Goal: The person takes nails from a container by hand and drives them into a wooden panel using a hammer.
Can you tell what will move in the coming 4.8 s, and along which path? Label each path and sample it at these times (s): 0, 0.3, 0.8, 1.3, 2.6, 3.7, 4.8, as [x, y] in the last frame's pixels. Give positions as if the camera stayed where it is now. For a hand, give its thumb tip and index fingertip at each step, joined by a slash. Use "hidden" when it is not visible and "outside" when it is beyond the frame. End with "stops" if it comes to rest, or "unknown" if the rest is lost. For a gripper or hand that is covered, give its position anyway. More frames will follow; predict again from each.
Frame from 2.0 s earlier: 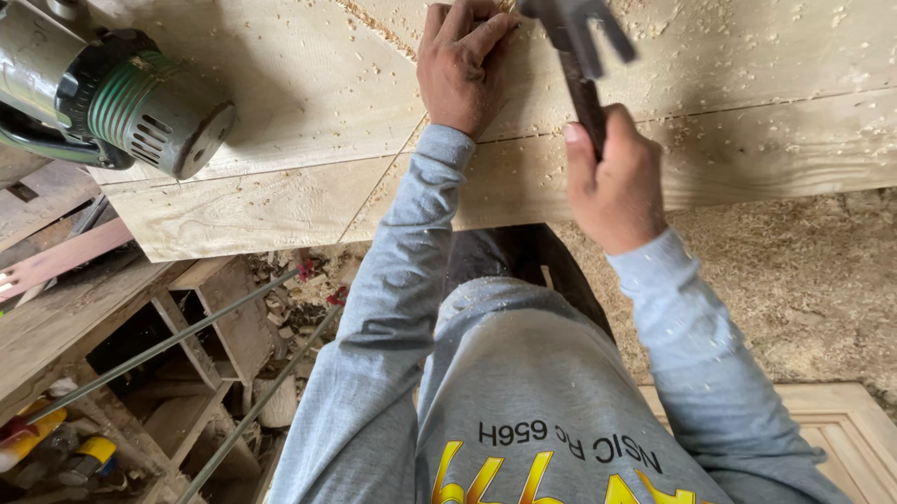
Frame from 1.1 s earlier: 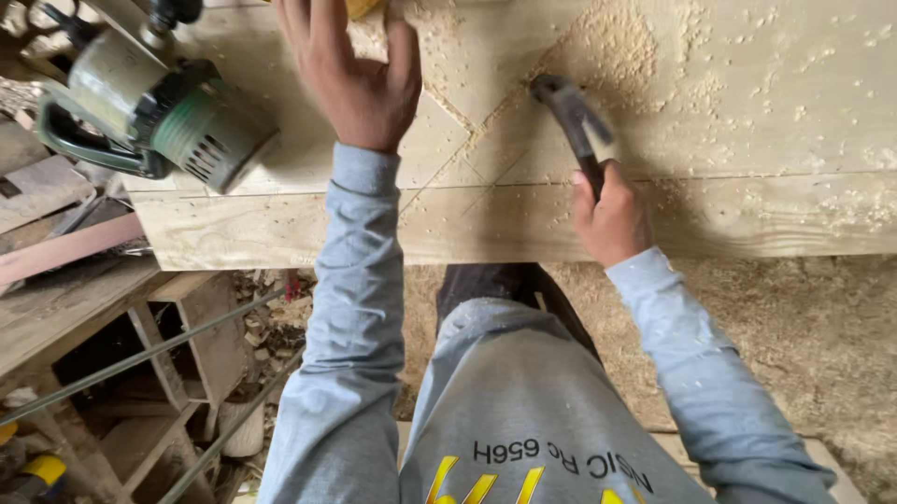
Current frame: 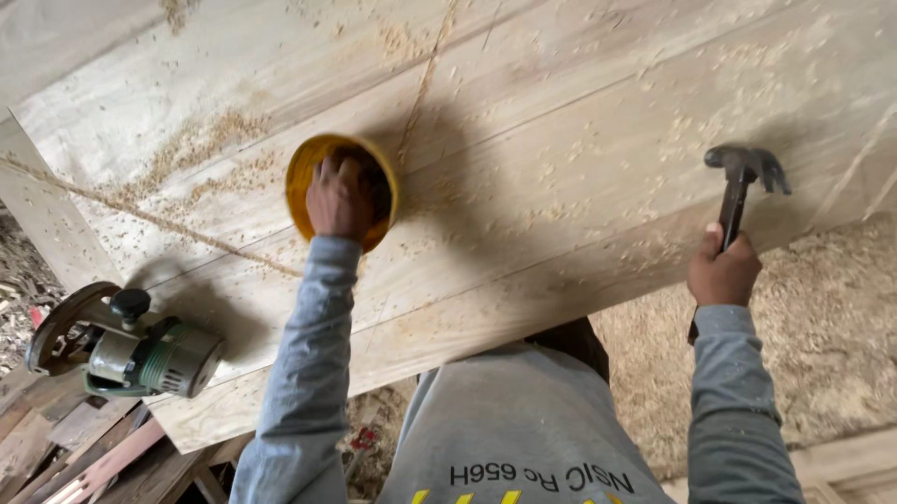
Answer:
claw hammer with dark handle: [734, 200] [772, 182] [781, 118] [788, 64] outside outside outside
yellow plastic nail container: [342, 192] [345, 197] [363, 123] [357, 83] [357, 83] [268, 101] [264, 124]
left hand: [361, 176]/[358, 174] [368, 182]/[361, 183] [381, 100]/[382, 101] [368, 86]/[365, 84] [582, 23]/[603, 28] [347, 9]/[364, 24] outside
right hand: [712, 224]/[714, 238] [756, 211]/[761, 222] [762, 155]/[766, 166] [767, 107]/[773, 130] [605, 5]/outside outside outside

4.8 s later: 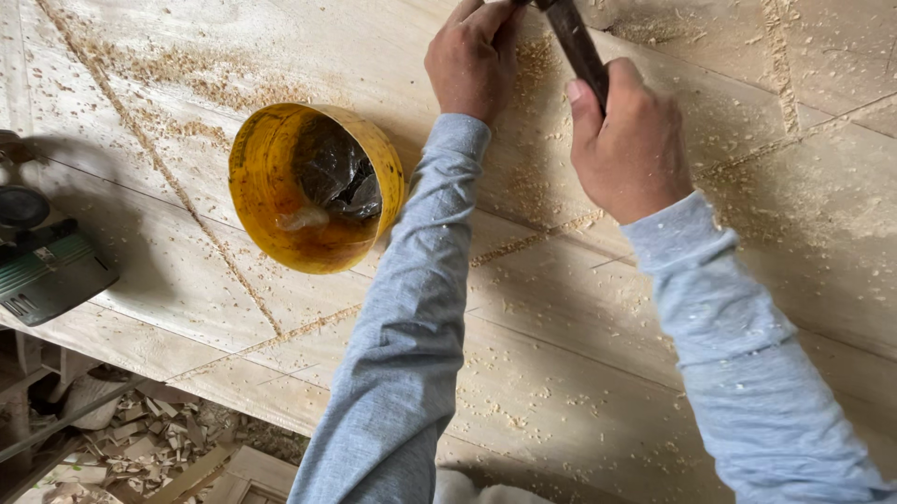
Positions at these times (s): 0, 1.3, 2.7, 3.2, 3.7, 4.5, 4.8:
claw hammer with dark handle: [577, 42] [590, 240] [726, 201] [775, 131] [705, 95] [689, 94] [739, 181]
left hand: [513, 11]/[514, 3] [558, 229]/[604, 258] [616, 179]/[615, 177] [616, 53]/[614, 42] [606, 55]/[608, 39] [537, 223]/[554, 194] [593, 228]/[614, 201]
right hand: [580, 83]/[597, 96] [581, 291]/[590, 278] [658, 260]/[667, 258] [763, 185]/[719, 193] [690, 156]/[697, 179] [669, 151]/[681, 168] [682, 242]/[692, 251]

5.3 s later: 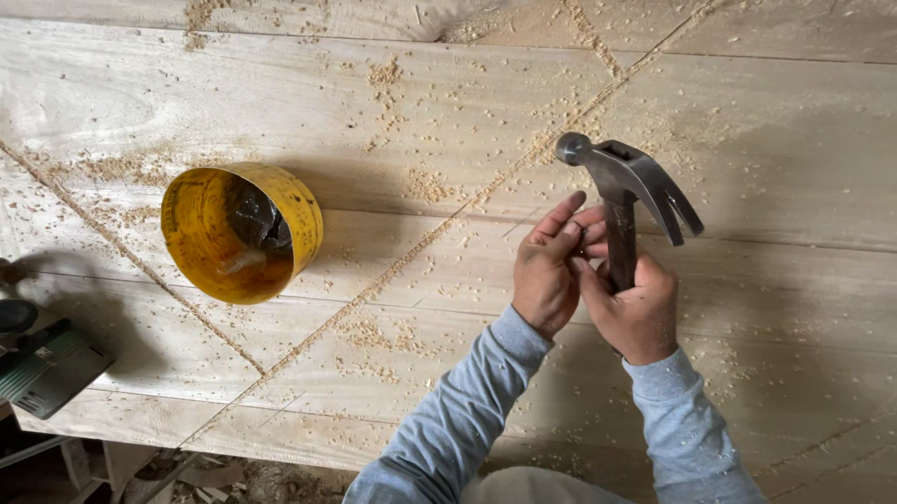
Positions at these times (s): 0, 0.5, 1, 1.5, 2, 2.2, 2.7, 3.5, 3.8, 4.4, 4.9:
claw hammer with dark handle: [619, 210] [691, 204] [712, 183] [725, 140] [842, 199] [847, 203] [792, 151] [783, 123] [735, 88] [695, 83] [741, 92]
left hand: [573, 225]/[585, 195] [602, 246]/[621, 244] [540, 90]/[541, 92] [537, 48]/[530, 50] [488, 50]/[493, 50] [476, 70]/[481, 67] [582, 43]/[579, 45] [634, 53]/[627, 51] [630, 57]/[628, 48] [605, 56]/[616, 30] [520, 81]/[516, 45]
right hand: [586, 258]/[594, 251] [640, 250]/[640, 257] [660, 233]/[659, 238] [688, 189]/[672, 203] [801, 227]/[772, 241] [800, 230]/[772, 245] [761, 197]/[731, 212] [766, 168]/[733, 181] [722, 140]/[711, 155] [690, 135]/[688, 146] [696, 150]/[693, 163]

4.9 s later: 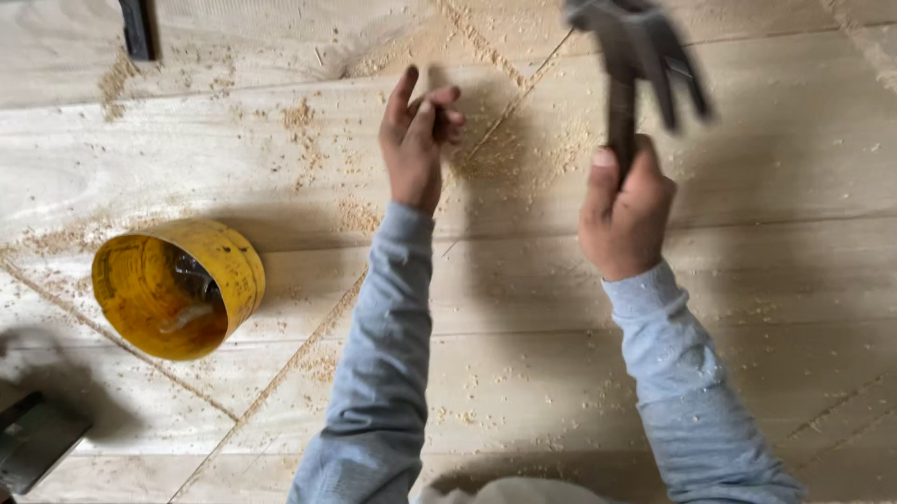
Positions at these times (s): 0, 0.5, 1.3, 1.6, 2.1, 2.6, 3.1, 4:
claw hammer with dark handle: [622, 87] [560, 108] [794, 277] [817, 286] [833, 214] [880, 102] [840, 77] [779, 83]
left hand: [422, 103]/[414, 68] [406, 261]/[421, 238] [556, 247]/[563, 247] [625, 136]/[619, 134] [675, 47]/[666, 48] [703, 42]/[691, 44] [671, 54]/[673, 41] [679, 177]/[674, 143]
right hand: [591, 150]/[595, 162] [558, 145]/[571, 159] [772, 317]/[776, 329] [808, 326]/[808, 331] [830, 261]/[817, 275] [872, 159]/[855, 182] [822, 134]/[814, 151] [773, 149]/[781, 164]

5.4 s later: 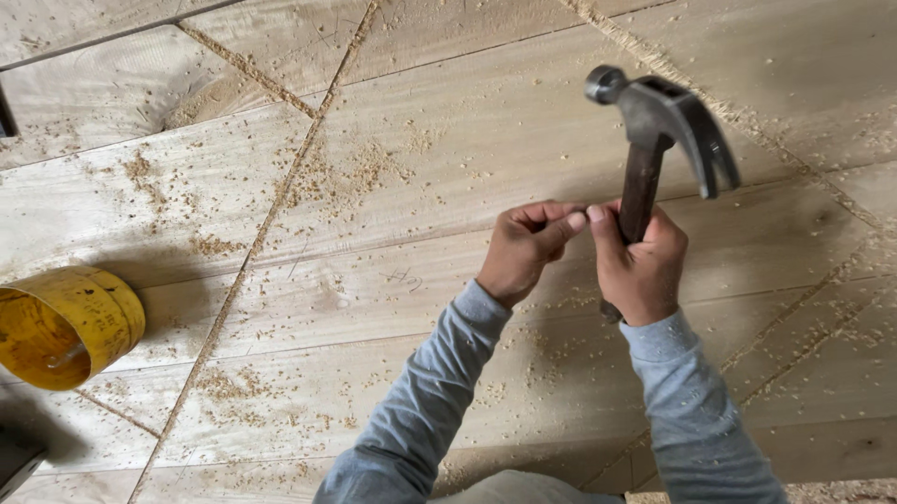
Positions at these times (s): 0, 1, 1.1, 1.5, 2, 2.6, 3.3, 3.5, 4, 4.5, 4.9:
claw hammer with dark handle: [645, 161] [597, 65] [588, 57] [582, 65] [681, 84] [595, 66] [606, 61] [606, 49] [638, 247] [646, 446] [808, 427]
yellow plastic nail container: [60, 326] [60, 326] [60, 326] [60, 326] [60, 326] [60, 326] [60, 326] [60, 326] [94, 340] [284, 317] [284, 317]
left hand: [578, 221]/[586, 219] [534, 39]/[533, 35] [531, 43]/[531, 34] [460, 60]/[472, 19] [522, 49]/[504, 25] [531, 41]/[529, 38] [230, 277]/[204, 271] [114, 348]/[49, 362] [148, 331]/[154, 350] [419, 421]/[443, 383] [718, 423]/[740, 389]
right hand: [592, 208]/[601, 217] [602, 119]/[599, 135] [594, 111]/[598, 132] [587, 110]/[594, 129] [663, 153]/[639, 172] [600, 121]/[606, 140] [601, 129]/[601, 141] [597, 122]/[602, 137] [621, 280]/[629, 291] [577, 482]/[599, 491] [756, 479]/[797, 487]

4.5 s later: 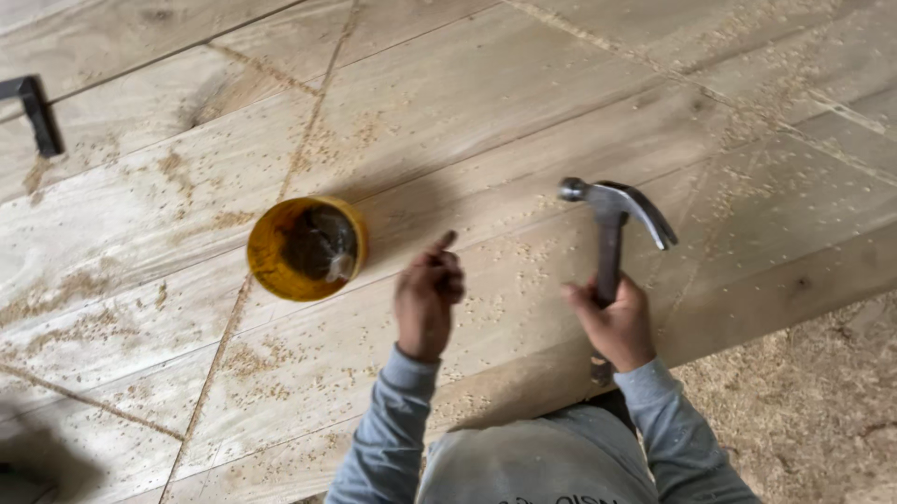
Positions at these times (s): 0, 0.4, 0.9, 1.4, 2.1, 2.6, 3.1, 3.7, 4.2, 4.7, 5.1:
claw hammer with dark handle: [610, 238] [702, 174] [792, 121] [729, 93] outside outside outside outside outside [794, 17] outside
small metal nail: hidden hidden [722, 186] [672, 159] outside outside hidden hidden hidden hidden hidden
left hand: [437, 262]/[451, 230] [654, 211]/[660, 184] [677, 193]/[691, 181] [653, 162]/[648, 171] outside outside outside [492, 46]/[494, 36] [546, 41]/[541, 32] outside outside
right hand: [570, 288]/[589, 294] [686, 226]/[710, 217] [748, 177]/[766, 168] [691, 149]/[707, 146] [719, 5]/[728, 14] outside outside outside [642, 2]/[660, 12] [795, 47]/[802, 66] outside/[775, 22]

